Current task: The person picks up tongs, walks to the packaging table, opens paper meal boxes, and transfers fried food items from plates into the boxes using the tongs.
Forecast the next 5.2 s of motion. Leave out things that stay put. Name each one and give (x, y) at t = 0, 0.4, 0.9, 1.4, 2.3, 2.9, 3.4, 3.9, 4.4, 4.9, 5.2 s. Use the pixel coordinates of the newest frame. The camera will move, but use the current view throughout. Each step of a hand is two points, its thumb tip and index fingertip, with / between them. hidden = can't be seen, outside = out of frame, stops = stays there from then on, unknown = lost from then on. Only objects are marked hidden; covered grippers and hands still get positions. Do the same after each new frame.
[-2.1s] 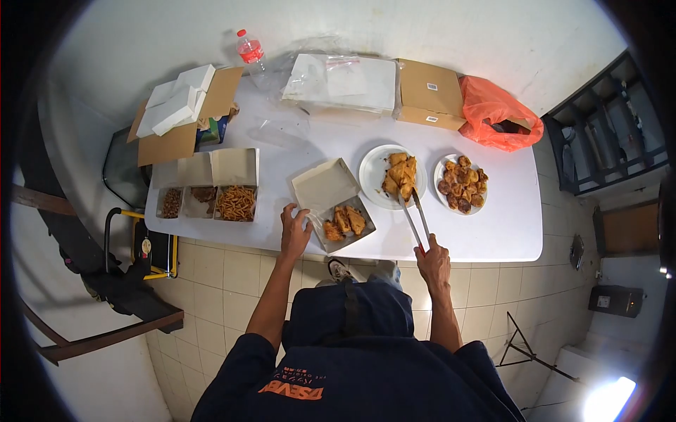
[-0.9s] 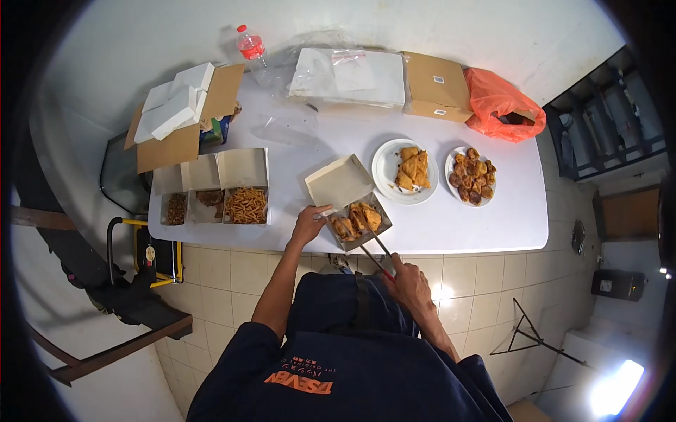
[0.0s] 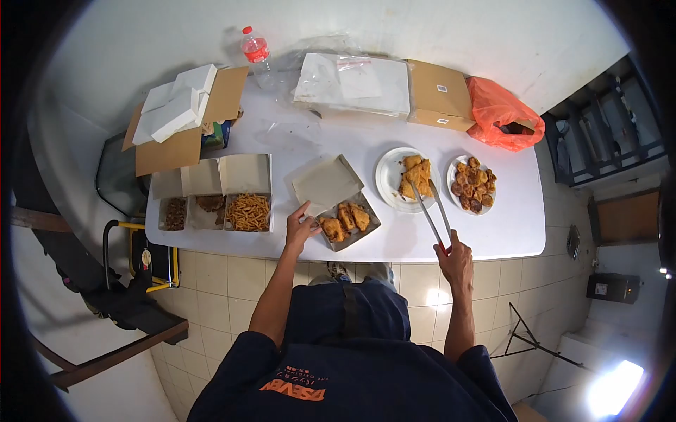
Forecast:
metal tongs with red handle: (434, 216) (423, 204) (427, 208) (374, 250) (370, 252) (400, 236) (412, 232) (429, 227) (426, 229) (430, 234) (420, 232)
white paper meal box: (337, 205) (338, 203) (338, 203) (337, 204) (336, 204) (340, 203) (343, 212) (348, 218) (344, 205) (340, 200) (340, 198)
fried samosa: (415, 175) (415, 175) (417, 177) (348, 220) stops
left hand: (313, 218)/(310, 202) (313, 217)/(303, 193) (321, 212)/(320, 201) (317, 207)/(315, 203) (313, 197)/(290, 192) (310, 187)/(306, 176) (316, 211)/(314, 190) (319, 231)/(324, 209) (317, 192)/(302, 176) (319, 204)/(301, 189) (323, 240)/(321, 232)
right hand: (436, 247)/(452, 232) (422, 228)/(439, 216) (426, 235)/(436, 225) (386, 274)/(393, 257) (382, 279)/(393, 258) (402, 275)/(418, 255) (408, 267)/(424, 258) (419, 261)/(429, 258) (416, 264)/(428, 255) (418, 265)/(428, 262) (411, 263)/(423, 257)

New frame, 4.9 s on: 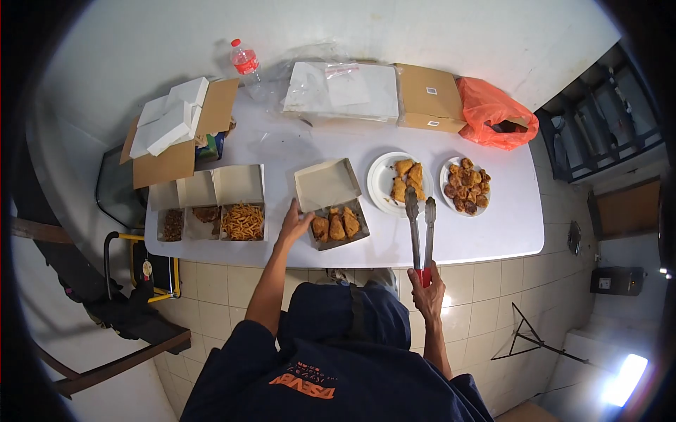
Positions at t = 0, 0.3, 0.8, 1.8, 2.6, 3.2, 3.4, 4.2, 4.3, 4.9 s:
metal tongs with red handle: (423, 237) (412, 236) (392, 223) (399, 225) (420, 201) stops
white paper meal box: (333, 207) (332, 206) (332, 204) (296, 207) (293, 199) stops
left hand: (312, 212)/(294, 198) (317, 248)/(314, 240) (313, 238)/(312, 243) (325, 247)/(320, 249) (327, 244)/(324, 249) (297, 222)/(294, 224) (241, 190)/(241, 192) (163, 153)/(160, 124) (160, 145)/(158, 121) (144, 158)/(139, 126)
right hand: (410, 269)/(421, 266) (403, 268)/(415, 261) (387, 260)/(399, 252) (395, 260)/(413, 243) (418, 228)/(438, 211) (422, 223)/(446, 204) (405, 205)/(422, 190) (259, 191)/(260, 176) (256, 190)/(257, 175) (253, 193)/(255, 179)

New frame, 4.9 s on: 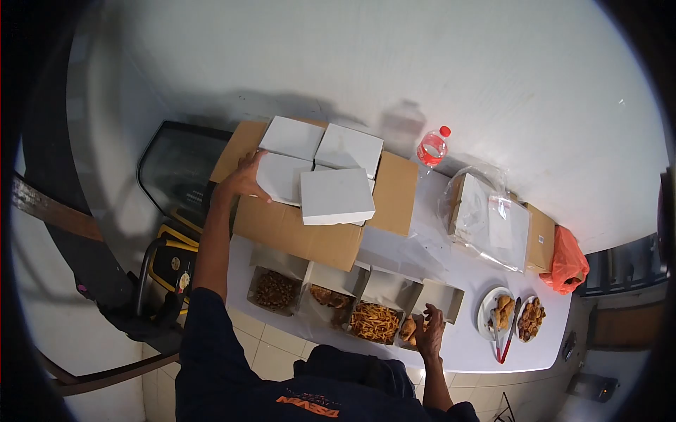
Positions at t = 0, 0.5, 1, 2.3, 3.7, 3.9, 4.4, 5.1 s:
white paper meal box: (282, 177) (247, 158) (403, 291) (504, 375) (464, 345) (464, 345) (477, 351) (475, 350)
clear plastic liner sheet: (431, 251) (431, 251) (431, 251) (431, 251) (431, 251) (437, 248) (479, 316) (453, 360)
left hand: (265, 201)/(264, 148) (234, 180)/(220, 141) (367, 300)/(381, 289) (505, 367)/(501, 365) (477, 292)/(469, 278) (484, 257)/(466, 250) (501, 317)/(500, 316) (458, 364)/(452, 364)
right hand: (420, 317)/(427, 306) (427, 320)/(436, 309) (418, 315)/(442, 289) (530, 378)/(534, 365) (476, 362)/(486, 357) (481, 365)/(493, 363) (503, 365)/(501, 357) (477, 364)/(483, 357)

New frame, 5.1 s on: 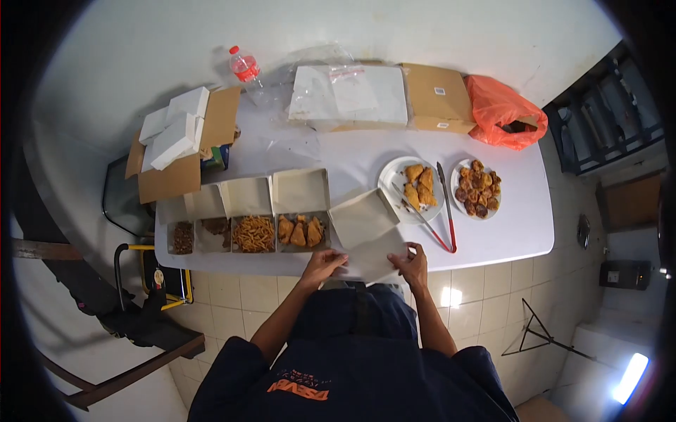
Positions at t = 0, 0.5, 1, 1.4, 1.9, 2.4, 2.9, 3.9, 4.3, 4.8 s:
metal tongs with red handle: (437, 213) (437, 213) (437, 213) (437, 213) (437, 213) (437, 213) (437, 209) (449, 219) (450, 223) (458, 226)
white paper meal box: (370, 234) (374, 236) (376, 235) (374, 233) (373, 235) (369, 224) stops
clear plastic liner sheet: (370, 260) (382, 263) (388, 260) (381, 246) (380, 250) (373, 244) (369, 241) (372, 239) (369, 232) (366, 237)
left hand: (347, 256)/(347, 259) (353, 278)/(343, 278) (389, 276)/(392, 251) (398, 275)/(392, 251) (357, 261)/(351, 254) (354, 255)/(349, 246) (351, 259)/(340, 249) (355, 272)/(359, 260) (362, 272)/(367, 264) (360, 268)/(360, 264)
right hand: (391, 255)/(404, 246) (408, 247)/(416, 229) (419, 245)/(424, 233) (411, 237)/(418, 227) (407, 246)/(414, 238) (400, 241)/(407, 234) (431, 235)/(457, 211) (467, 243)/(473, 226) (466, 247)/(471, 233) (467, 252)/(475, 239)

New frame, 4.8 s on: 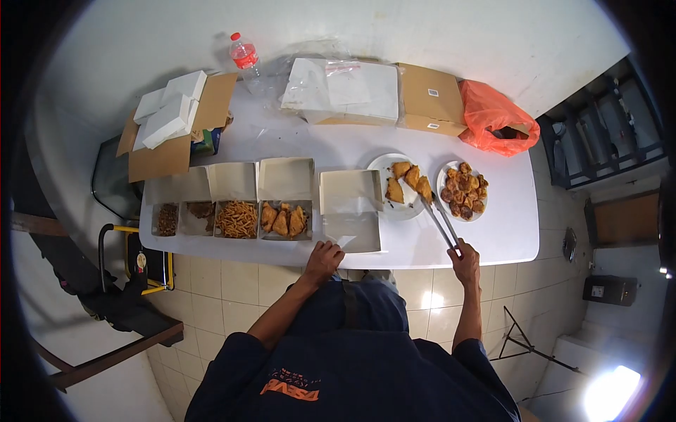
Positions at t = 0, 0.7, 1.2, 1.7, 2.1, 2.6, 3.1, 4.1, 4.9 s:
metal tongs with red handle: (441, 224) (381, 263) (381, 261) (406, 218) (407, 220) (378, 256) (374, 260) (425, 218) (364, 260)
fried samosa: (424, 189) (357, 228) stops
fried samosa: (394, 191) (394, 191) (394, 191) (394, 191) (398, 195) (365, 223) (333, 227) stops
fried samosa: (412, 176) (412, 176) (412, 176) (412, 176) (412, 176) (412, 176) (412, 176) (415, 184) (345, 229)
left hand: (340, 260)/(340, 256) (335, 260)/(338, 250) (338, 252)/(342, 242) (327, 243)/(325, 232) (329, 239)/(326, 229) (326, 240)/(326, 216) (327, 243)/(324, 214) (340, 239)/(334, 215) (327, 242)/(329, 215)
right hand: (450, 252)/(458, 239) (394, 289)/(402, 277) (389, 296)/(404, 283) (406, 249)/(423, 238) (407, 247)/(418, 243) (383, 290)/(393, 287) (377, 288)/(391, 274) (423, 242)/(433, 239) (377, 289)/(386, 275)

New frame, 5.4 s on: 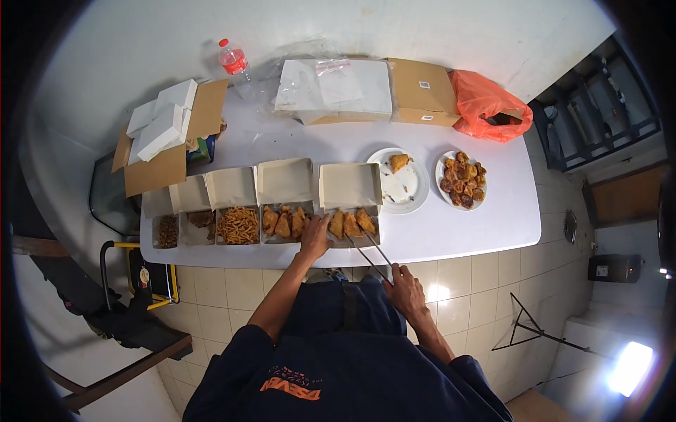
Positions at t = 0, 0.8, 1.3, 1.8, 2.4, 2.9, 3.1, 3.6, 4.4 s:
metal tongs with red handle: (372, 256) (373, 255) (424, 201) (417, 181) (424, 195) (406, 235) (379, 251) stops
fried samosa: (398, 162) (398, 162) (398, 162) (398, 162) (403, 170) (374, 207) (351, 220) stops
right hand: (385, 283)/(396, 269) (381, 280)/(390, 279) (421, 229)/(437, 223) (428, 203)/(440, 188) (432, 219)/(442, 213) (423, 265)/(429, 247) (391, 279)/(399, 266) (382, 283)/(394, 269) (389, 283)/(400, 262)

